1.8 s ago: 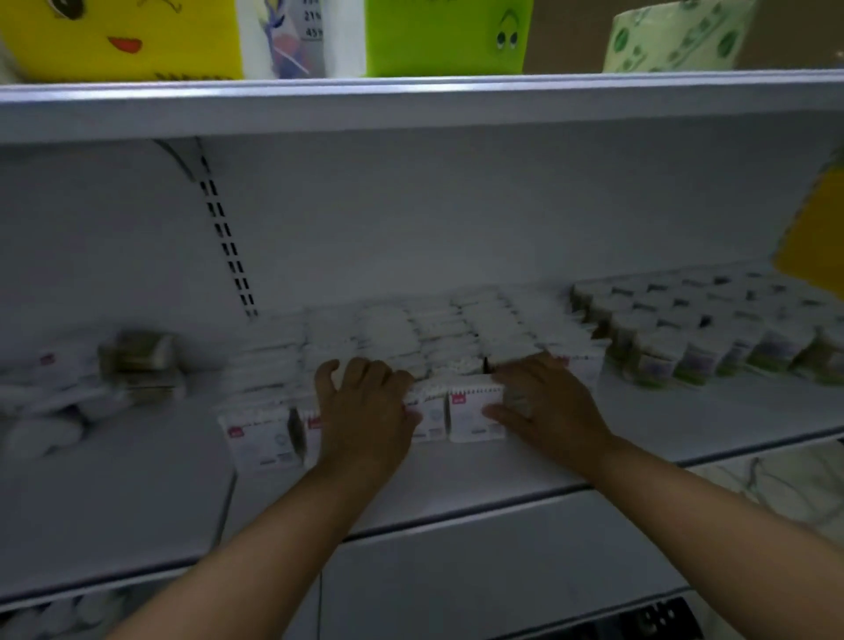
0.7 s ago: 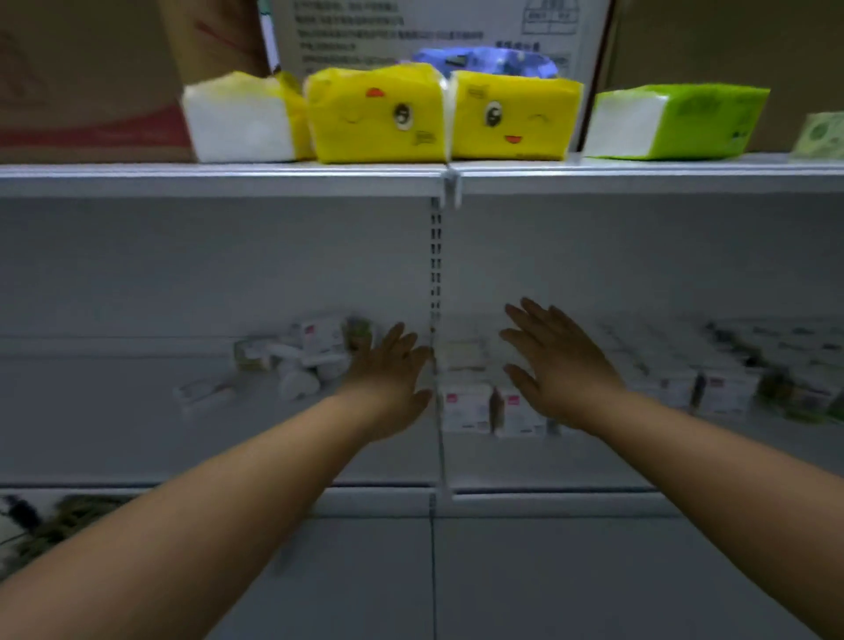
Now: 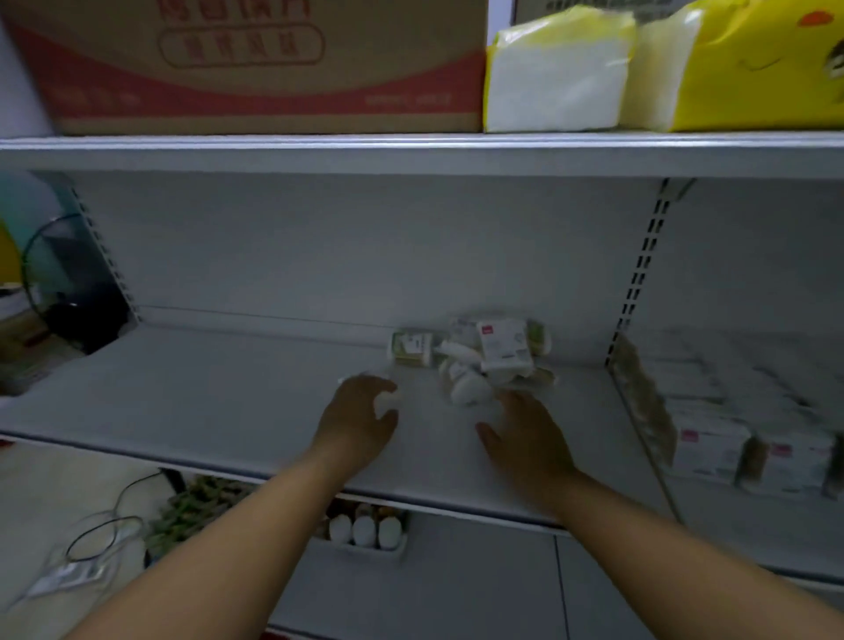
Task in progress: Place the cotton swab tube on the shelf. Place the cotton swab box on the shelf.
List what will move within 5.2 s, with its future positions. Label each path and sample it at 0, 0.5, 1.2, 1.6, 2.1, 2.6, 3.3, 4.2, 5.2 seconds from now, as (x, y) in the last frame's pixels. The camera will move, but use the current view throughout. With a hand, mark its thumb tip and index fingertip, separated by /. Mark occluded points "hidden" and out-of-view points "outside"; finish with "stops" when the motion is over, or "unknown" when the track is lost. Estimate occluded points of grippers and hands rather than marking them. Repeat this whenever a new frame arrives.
heart-shaped cotton swab tube: (411, 348) (408, 347) (391, 329) (605, 421) outside outside outside outside hidden
heart-shaped cotton swab tube: (468, 385) (463, 383) (465, 421) (727, 511) outside outside outside outside outside
left hand: (392, 405)/(393, 387) (386, 350)/(385, 321) (389, 351)/(412, 332) (607, 444)/(628, 416) outside outside outside outside (530, 469)/(494, 419)
right hand: (478, 419)/(493, 390) (445, 386)/(487, 381) (470, 427)/(484, 394) (750, 491)/(713, 461) unknown

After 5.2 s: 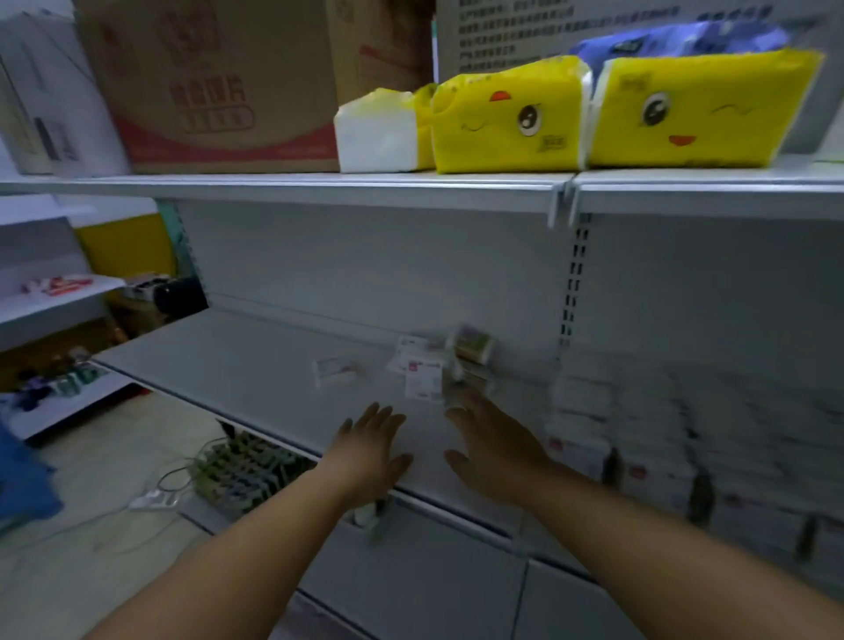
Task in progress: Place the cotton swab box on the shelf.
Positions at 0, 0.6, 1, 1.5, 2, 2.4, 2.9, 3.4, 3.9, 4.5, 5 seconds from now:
white cotton swab box with red logo: (334, 371) (335, 370) (345, 367) (380, 390) (633, 547) outside outside outside outside stops
white cotton swab box with red logo: (423, 379) (426, 378) (413, 379) (433, 394) (789, 608) outside outside outside outside stops
left hand: (412, 448)/(402, 405) (333, 366)/(299, 355) (341, 377)/(327, 345) (364, 389)/(367, 362) (617, 526)/(623, 506) outside outside outside outside (447, 450)/(431, 401) (376, 416)/(374, 382)
right hand: (443, 444)/(445, 401) (429, 386)/(446, 383) (418, 392)/(425, 391) (440, 411)/(441, 410) outside/(788, 617) outside outside outside outside (467, 457)/(464, 403) (450, 395)/(462, 392)

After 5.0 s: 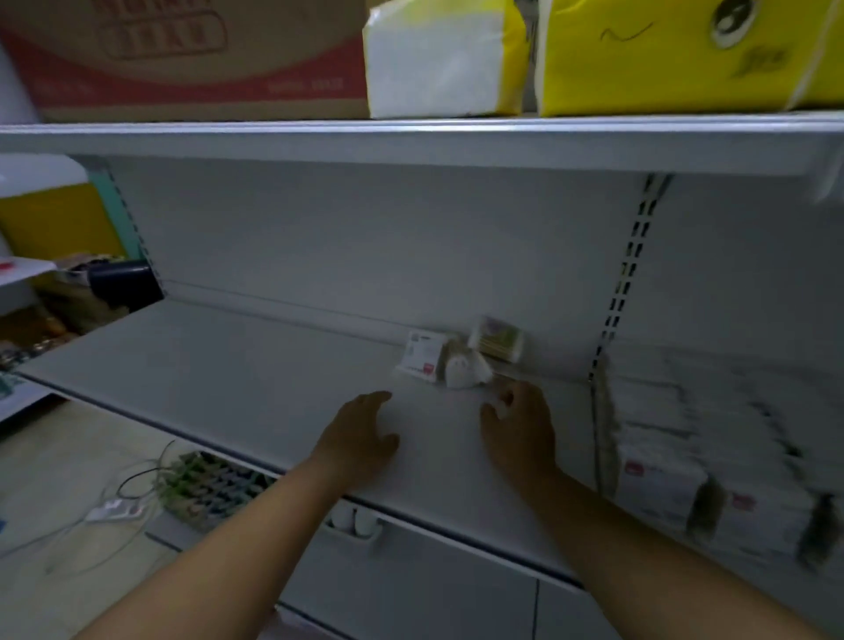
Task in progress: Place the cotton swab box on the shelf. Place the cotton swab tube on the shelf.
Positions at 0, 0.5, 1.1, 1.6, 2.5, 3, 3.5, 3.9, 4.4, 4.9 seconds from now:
white cotton swab box with red logo: (423, 355) (421, 355) (408, 350) (500, 413) (658, 513) (660, 512) (645, 504) stops
white cotton swab box with red logo: (501, 387) (519, 378) (490, 408) (580, 466) (767, 554) (770, 556) (777, 560) stops
heart-shaped cotton swab tube: (462, 368) (462, 368) (462, 368) (462, 368) (462, 368) (462, 368) (462, 368) (462, 368) (458, 344) (439, 364)
heart-shaped cotton swab tube: (497, 339) (497, 339) (497, 339) (497, 339) (497, 339) (497, 339) (497, 339) (497, 339) (515, 361) (537, 385)
left hand: (395, 433)/(387, 389) (427, 361)/(403, 361) (410, 358)/(394, 343) (495, 407)/(498, 377) (646, 502)/(645, 454) (656, 517)/(646, 431) (552, 447)/(524, 386) (449, 371)/(417, 351) (465, 351)/(455, 334) (426, 351)/(455, 343)
right hand: (484, 404)/(497, 400) (500, 358)/(547, 368) (484, 429)/(507, 411) (596, 468)/(625, 469) (743, 566)/(806, 519) (750, 574)/outside (616, 493)/(618, 479) (488, 405)/(523, 357) (511, 378)/(540, 345) (570, 380)/(531, 376)

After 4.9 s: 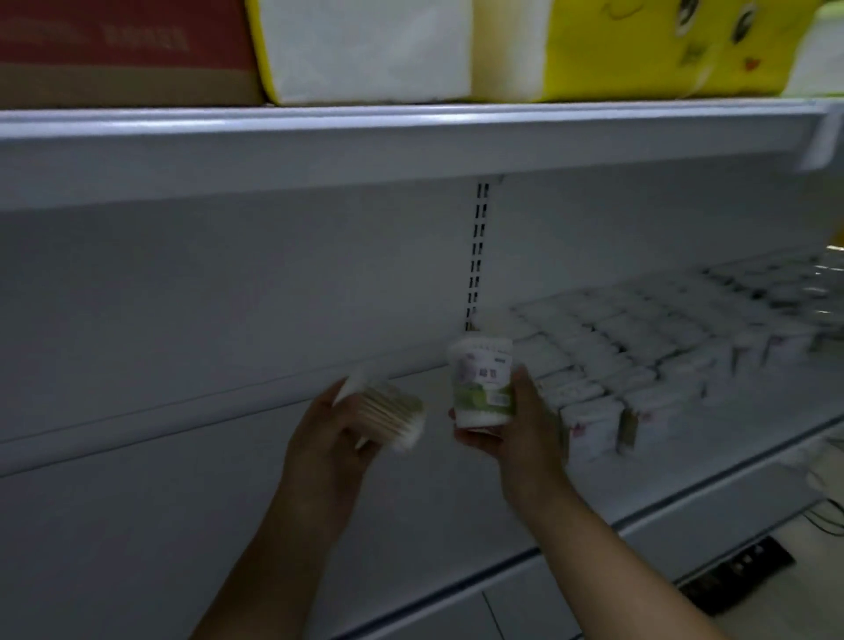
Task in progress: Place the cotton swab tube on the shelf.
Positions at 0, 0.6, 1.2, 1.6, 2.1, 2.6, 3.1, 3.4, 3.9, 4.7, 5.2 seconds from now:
heart-shaped cotton swab tube: (382, 412) outside outside outside outside (836, 337) (828, 339) (822, 339) (836, 339) (800, 344) (799, 342)
heart-shaped cotton swab tube: (481, 383) outside outside outside outside outside stops
left hand: (381, 407)/(376, 378) outside outside outside/(833, 312) outside outside/(841, 291) outside/(828, 300) outside/(816, 299) outside outside/(782, 312) outside/(786, 313)
right hand: (506, 365)/(469, 377) outside outside outside outside outside outside (794, 291)/(767, 287) (792, 295)/(769, 286) outside outside

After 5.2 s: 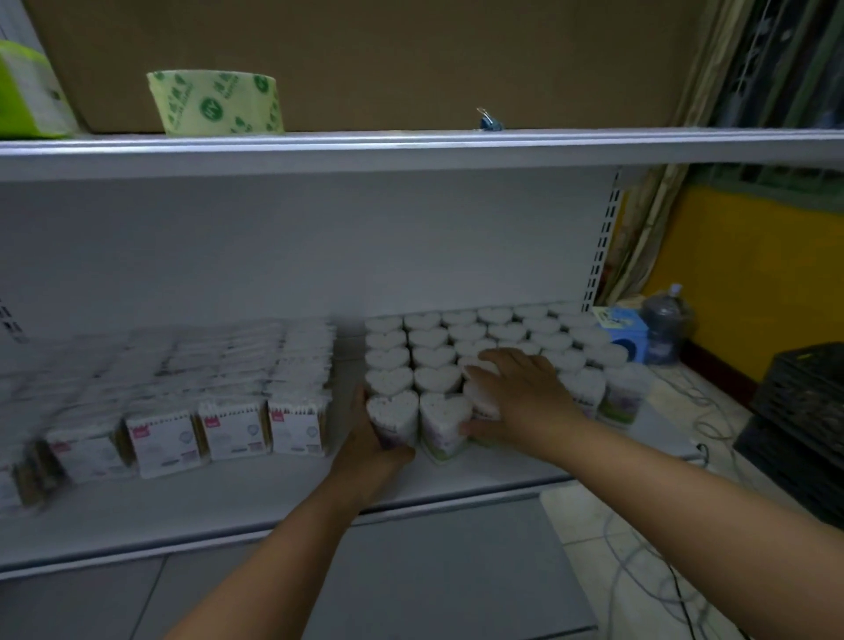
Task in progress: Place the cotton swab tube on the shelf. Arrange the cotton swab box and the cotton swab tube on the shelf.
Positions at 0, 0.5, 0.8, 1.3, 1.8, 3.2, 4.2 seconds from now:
left hand: (417, 454)/(373, 381) (440, 444)/(429, 385) (448, 426)/(457, 390) (462, 428)/(453, 377) (321, 463)/(337, 427) (16, 496)/outside (70, 456)/(71, 382)
right hand: (458, 423)/(464, 364) (492, 414)/(495, 378) (496, 417)/(498, 387) (500, 422)/(503, 379) (402, 394)/(404, 367) (104, 449)/(110, 396) (261, 425)/(279, 363)

